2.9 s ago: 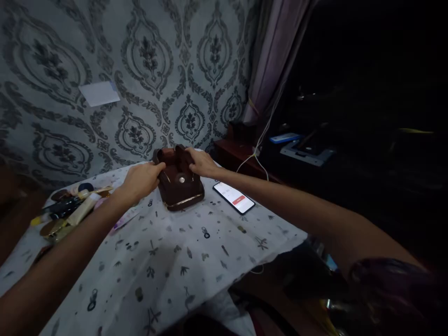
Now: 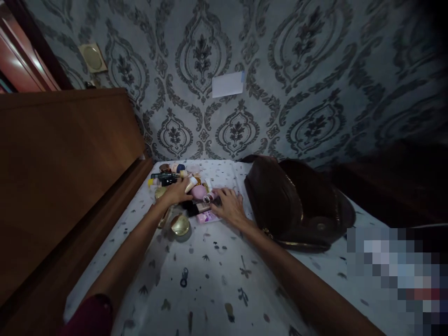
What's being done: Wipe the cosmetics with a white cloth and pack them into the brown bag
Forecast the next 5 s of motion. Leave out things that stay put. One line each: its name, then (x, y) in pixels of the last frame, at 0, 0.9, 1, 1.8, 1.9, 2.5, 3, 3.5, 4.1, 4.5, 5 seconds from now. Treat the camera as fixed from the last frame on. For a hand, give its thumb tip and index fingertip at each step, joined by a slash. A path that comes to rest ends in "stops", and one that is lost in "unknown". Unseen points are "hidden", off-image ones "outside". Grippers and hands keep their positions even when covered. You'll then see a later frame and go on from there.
frosted jar with gold lid: (181, 227) (181, 227) (181, 227) (181, 227) (181, 227) (181, 227) (178, 233) (189, 246) (191, 248) (183, 259) (177, 253)
cream tube with white cap: (190, 185) (199, 221) (199, 221) (199, 221) (199, 221) (199, 221) (199, 221) (199, 221) (203, 218) (175, 239) (175, 239)
round jar with dark green lid: (218, 200) (235, 200) (236, 199) (235, 201) (235, 201) (239, 202) stops
long black cosmetic tube: (169, 181) (177, 181) (183, 189) (175, 199) stops
left hand: (191, 196)/(190, 180) (180, 181)/(182, 175) (182, 194)/(187, 184) (155, 191)/(160, 186) (158, 191)/(161, 186) (175, 223)/(172, 215) (186, 243)/(181, 222) (195, 254)/(192, 234) (203, 261)/(198, 234) (190, 270)/(186, 243) (188, 261)/(181, 240)
right hand: (212, 202)/(211, 192) (229, 198)/(227, 194) (230, 198)/(228, 194) (230, 200)/(227, 196) (230, 200)/(227, 196) (204, 241)/(199, 220) (217, 237)/(207, 219) (200, 263)/(189, 241) (204, 262)/(193, 236) (207, 275)/(190, 254) (199, 253)/(188, 235)

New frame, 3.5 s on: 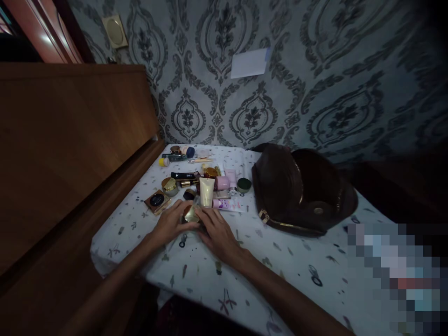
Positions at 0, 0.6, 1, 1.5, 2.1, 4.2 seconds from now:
frosted jar with gold lid: (191, 216) (193, 217) (185, 225) (180, 219) (215, 214) (215, 217)
cream tube with white cap: (206, 192) (207, 192) (179, 208) stops
left hand: (196, 221)/(195, 205) (202, 227)/(201, 206) (190, 233)/(189, 212) (189, 224)/(185, 208) (195, 189)/(200, 189) (197, 198)/(207, 192)
right hand: (199, 229)/(192, 210) (203, 230)/(196, 207) (204, 238)/(192, 220) (199, 221)/(191, 206) (217, 214)/(214, 206) (213, 220)/(213, 207)

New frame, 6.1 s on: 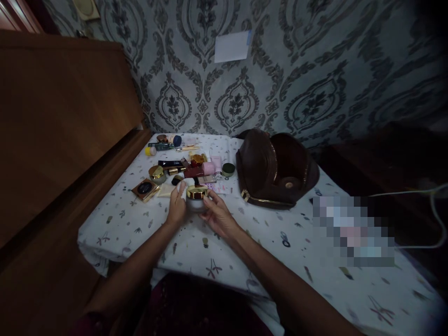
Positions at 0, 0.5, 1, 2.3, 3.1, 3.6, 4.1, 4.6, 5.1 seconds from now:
frosted jar with gold lid: (197, 198) (201, 194) (198, 196) (212, 223) (215, 221) (212, 219) (209, 220) (219, 221) (224, 214)
white cloth: hidden (189, 184) (187, 185) (203, 216) (206, 220) (193, 217) (196, 217) (204, 209) (214, 220)
right hand: (203, 197)/(201, 193) (205, 194)/(203, 189) (199, 202)/(203, 193) (200, 238)/(203, 212) (205, 235)/(203, 209) (205, 234)/(206, 208) (203, 229)/(203, 208) (217, 224)/(213, 207) (223, 215)/(219, 204)

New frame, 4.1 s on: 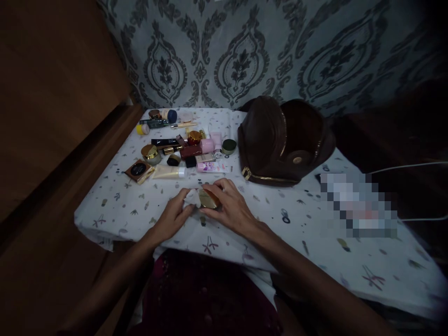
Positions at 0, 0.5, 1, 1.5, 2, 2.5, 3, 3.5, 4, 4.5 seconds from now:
frosted jar with gold lid: (207, 200) (217, 200) (222, 193) (220, 197) (219, 193) (220, 195) (224, 193) (220, 189) (219, 193) (217, 198)
white cloth: (193, 197) (201, 189) (212, 199) (211, 196) (210, 193) (213, 195) (218, 191) (218, 204) (205, 205) (196, 202)
left hand: (193, 204)/(197, 197) (203, 194)/(213, 189) (214, 208)/(219, 187) unknown
right hand: (201, 209)/(200, 188) (215, 204)/(211, 186) (222, 194)/(218, 183) (226, 191)/(219, 181) (219, 193)/(219, 183) (225, 200)/(220, 183) (227, 190)/(225, 186) (224, 191)/(224, 185) (232, 190)/(223, 189) (229, 196)/(218, 186)

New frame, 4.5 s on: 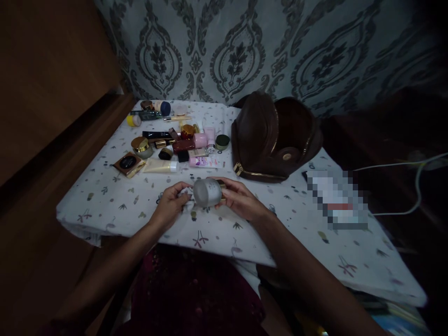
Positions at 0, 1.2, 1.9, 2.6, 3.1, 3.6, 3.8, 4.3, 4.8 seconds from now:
frosted jar with gold lid: (208, 192) (205, 200) (207, 197) (216, 184) (217, 184) (219, 175) (219, 174) (215, 178) (211, 185)
white cloth: (188, 196) (194, 184) (193, 181) (199, 181) (196, 178) (199, 193) (200, 193) (196, 189) (186, 180)
left hand: (197, 195)/(193, 190) (201, 185)/(201, 181) (200, 183)/(205, 180) (202, 184)/(209, 178) (198, 181)/(203, 177) (208, 185)/(202, 186) (209, 188)/(204, 188) (202, 187)/(204, 183) (196, 171)/(195, 174)
right hand: (220, 190)/(209, 180) (213, 199)/(205, 187) (214, 194)/(209, 185) (226, 180)/(220, 177) (228, 178)/(221, 178) (232, 176)/(228, 173) (232, 176)/(229, 170) (224, 181)/(224, 170) (225, 187)/(219, 173)

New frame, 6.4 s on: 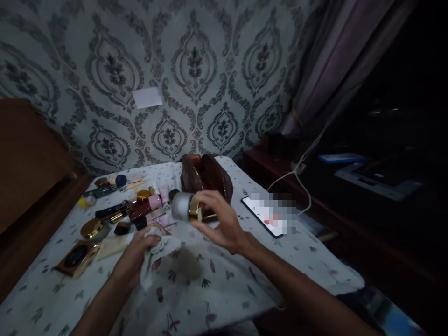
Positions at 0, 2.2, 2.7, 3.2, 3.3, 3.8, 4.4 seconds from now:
white cloth: (158, 254) hidden hidden (178, 220) (167, 222) (124, 243) hidden
left hand: (164, 236)/(164, 238) (196, 195)/(200, 189) (195, 196)/(201, 188) (181, 215)/(185, 213) (169, 222)/(173, 224) (128, 236)/(130, 244) (136, 251)/(135, 258)

